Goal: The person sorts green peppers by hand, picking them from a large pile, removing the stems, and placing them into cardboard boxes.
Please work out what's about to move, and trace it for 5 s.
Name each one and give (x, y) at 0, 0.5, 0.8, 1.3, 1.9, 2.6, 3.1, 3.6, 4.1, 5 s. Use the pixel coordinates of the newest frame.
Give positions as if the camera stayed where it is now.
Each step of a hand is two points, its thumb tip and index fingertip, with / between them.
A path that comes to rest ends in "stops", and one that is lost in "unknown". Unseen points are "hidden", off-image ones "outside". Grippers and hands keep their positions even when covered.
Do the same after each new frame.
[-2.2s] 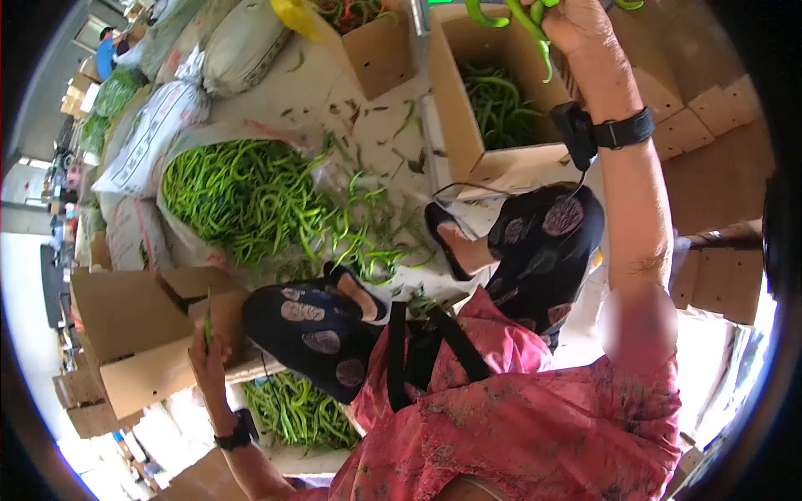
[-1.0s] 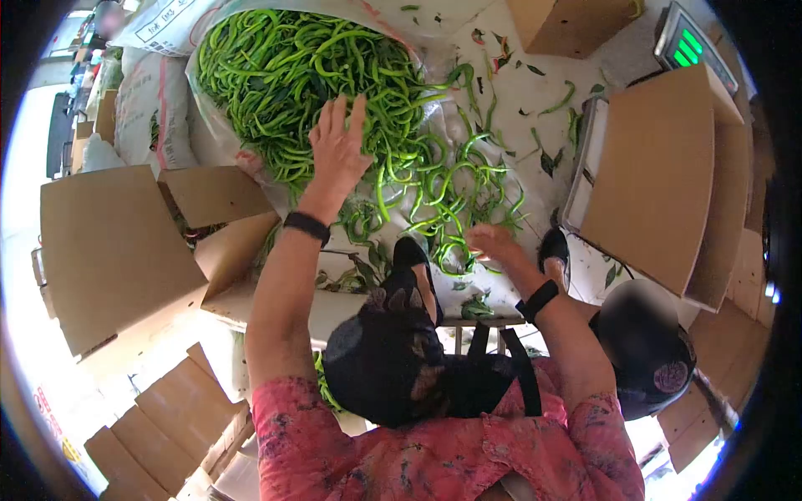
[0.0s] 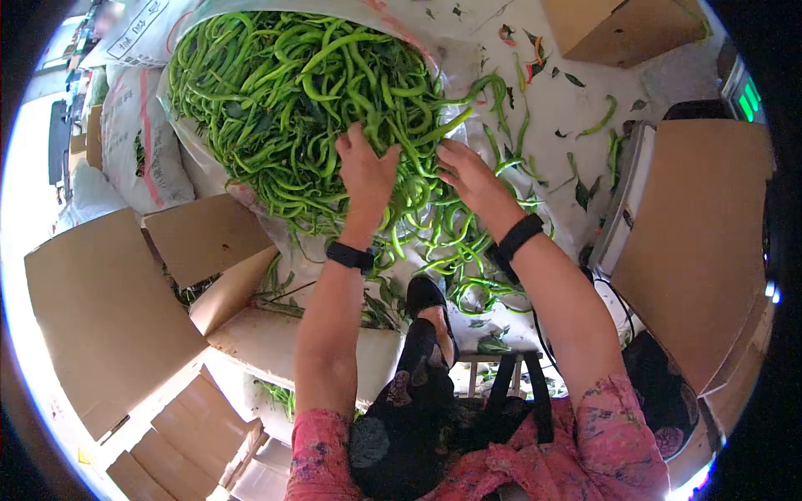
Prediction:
bunch of green peppers: (391, 148) (394, 150) (380, 171) (275, 232) outside outside outside outside outside outside
small bunch of curled green peppers: hidden hidden hidden hidden hidden hidden (661, 457) (585, 488) (653, 415) (622, 490)
left hand: (393, 150)/(362, 124) (393, 174)/(374, 146) (396, 203)/(364, 169) (286, 236)/(285, 205) unknown
right hand: (438, 145)/(433, 142) (410, 149)/(412, 144) (399, 189)/(391, 164) (463, 228)/(444, 170) (596, 472)/(595, 444) outside (648, 472)/(634, 461) outside/(576, 488) (648, 424)/(653, 406) outside/(593, 497)

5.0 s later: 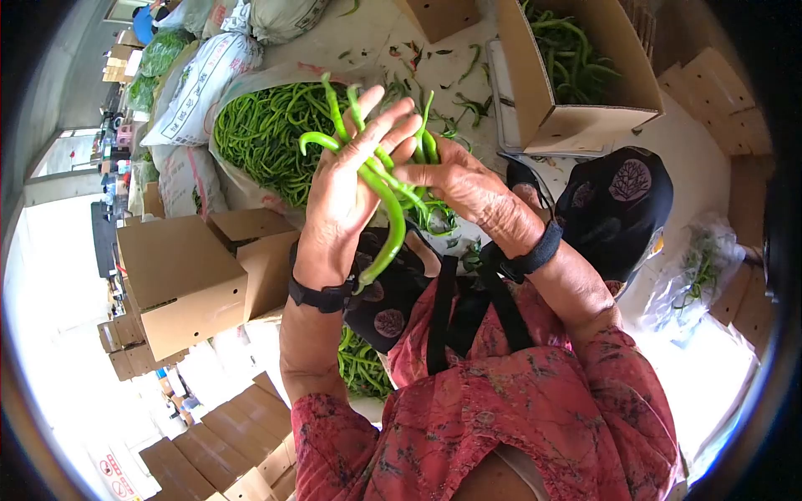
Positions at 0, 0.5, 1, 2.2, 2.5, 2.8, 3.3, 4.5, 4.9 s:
bunch of green peppers: (373, 169) (387, 174) (400, 173) hidden hidden hidden hidden hidden hidden
small bunch of curled green peppers: (426, 144) (439, 134) (443, 134) (601, 23) hidden hidden hidden hidden hidden
bunch of thick green peppers: hidden hidden hidden hidden hidden hidden hidden (392, 168) (386, 142)
left hand: (372, 125)/(384, 99) (375, 124)/(385, 102) (390, 109)/(405, 113) (364, 173)/(380, 169) (410, 174)/(403, 167) (407, 177)/(404, 181) (400, 136)/(398, 140) (404, 173)/(387, 171) (391, 152)/(385, 146)
right hand: (401, 178)/(389, 151) (418, 160)/(407, 135) (440, 143)/(427, 131) (601, 19)/(608, 14) (470, 89)/(471, 88) (469, 192)/(477, 187) (487, 194)/(491, 184) (438, 173)/(443, 174) (443, 184)/(450, 182)

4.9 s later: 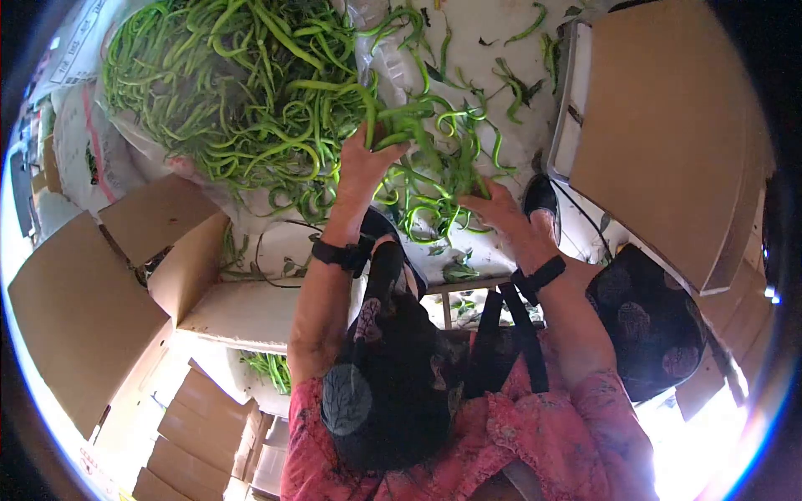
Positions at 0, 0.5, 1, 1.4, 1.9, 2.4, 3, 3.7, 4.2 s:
bunch of thick green peppers: (395, 123) (349, 100) outside outside outside outside outside hidden hidden
few slender green peppers: (474, 173) (534, 172) (673, 350) outside outside outside outside outside hidden
left hand: (404, 145)/(391, 127) (362, 144)/(335, 94) outside outside outside (268, 486)/(266, 464) outside unknown
right hand: (461, 200)/(465, 191) (514, 206)/(515, 192) (620, 405)/(590, 365) outside outside outside outside outside unknown

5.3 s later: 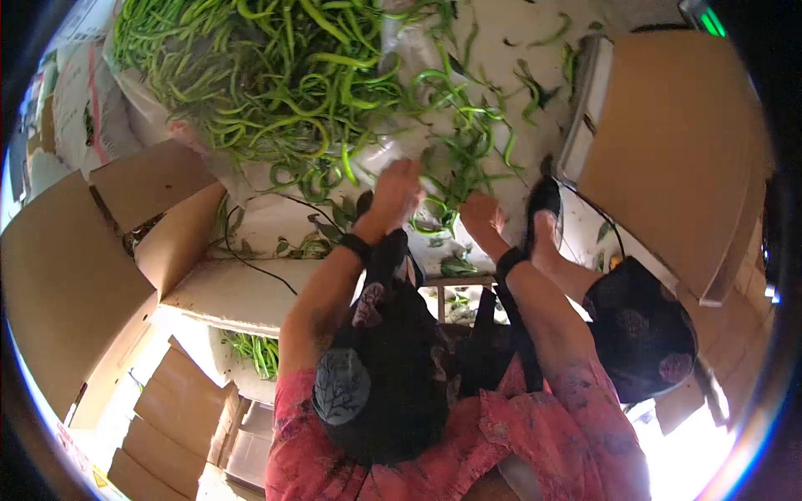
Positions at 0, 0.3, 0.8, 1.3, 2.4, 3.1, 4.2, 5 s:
bunch of long curved green peppers: hidden hidden hidden hidden (256, 78) (510, 463) outside outside
few thin green peppers: hidden hidden hidden hidden (470, 166) (661, 347) (572, 484) outside
left hand: (415, 185)/(414, 171) (337, 149)/(321, 137) (326, 155)/(314, 141) (329, 94)/(312, 47) (241, 100)/(264, 57) outside/(519, 442) outside outside
right hand: (461, 208)/(470, 206) (475, 221)/(481, 214) (444, 112)/(437, 119) (414, 152)/(416, 133) (452, 154)/(430, 141) (647, 377)/(604, 369) (579, 495)/(563, 496) outside

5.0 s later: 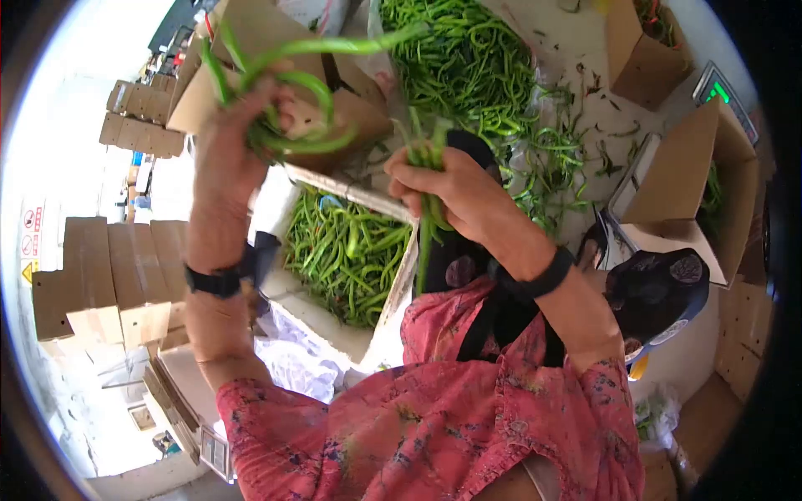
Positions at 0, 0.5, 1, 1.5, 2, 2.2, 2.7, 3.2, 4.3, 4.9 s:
bunch of long curved green peppers: (282, 100) (511, 55) (635, 130) (666, 152) (750, 183) hidden hidden (726, 208) hidden hidden
few thin green peppers: (427, 169) (598, 158) hidden hidden hidden hidden hidden hidden hidden hidden
left hand: (263, 81)/(281, 66) (518, 83)/(530, 62) (610, 178)/(639, 152) (569, 108)/(574, 98) (594, 130)/(599, 126) (633, 106)/(634, 101) unknown
right hand: (399, 172)/(393, 174) (584, 138)/(558, 114) (649, 135)/(619, 103) (692, 155)/(672, 116) (764, 204)/(756, 155) unknown

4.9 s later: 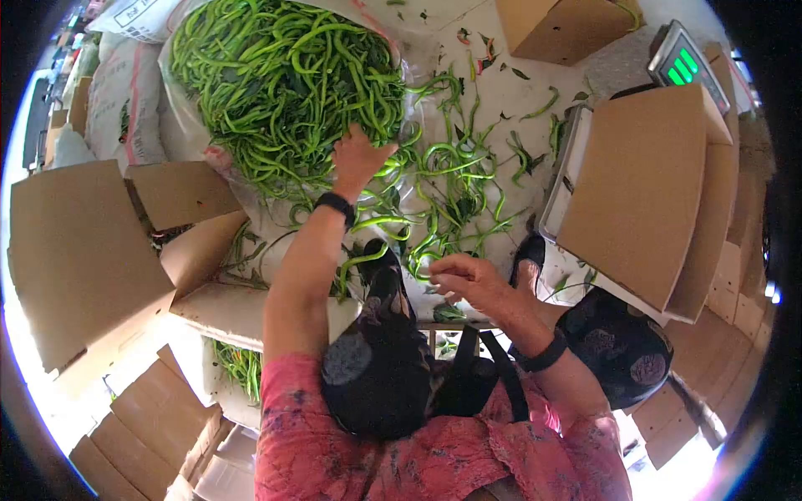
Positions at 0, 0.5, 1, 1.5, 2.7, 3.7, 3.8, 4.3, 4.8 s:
bunch of long green peppers: hidden (353, 139) (333, 171) (364, 184) (606, 448) (564, 460) (554, 468) (508, 472) (297, 493)
left hand: (390, 151)/(355, 130) (372, 163)/(360, 149) (337, 204)/(344, 186) (360, 316)/(357, 225) outside/(533, 474) outside/(483, 491) outside/(464, 497) outside/(313, 500) outside
right hand: (439, 282)/(432, 275) (451, 250)/(445, 247) (428, 239)/(419, 225) (448, 284)/(429, 228) (581, 485)/(512, 458) (570, 469)/(530, 457) (558, 483)/(512, 466) (519, 487)/(514, 466) outside/(291, 494)

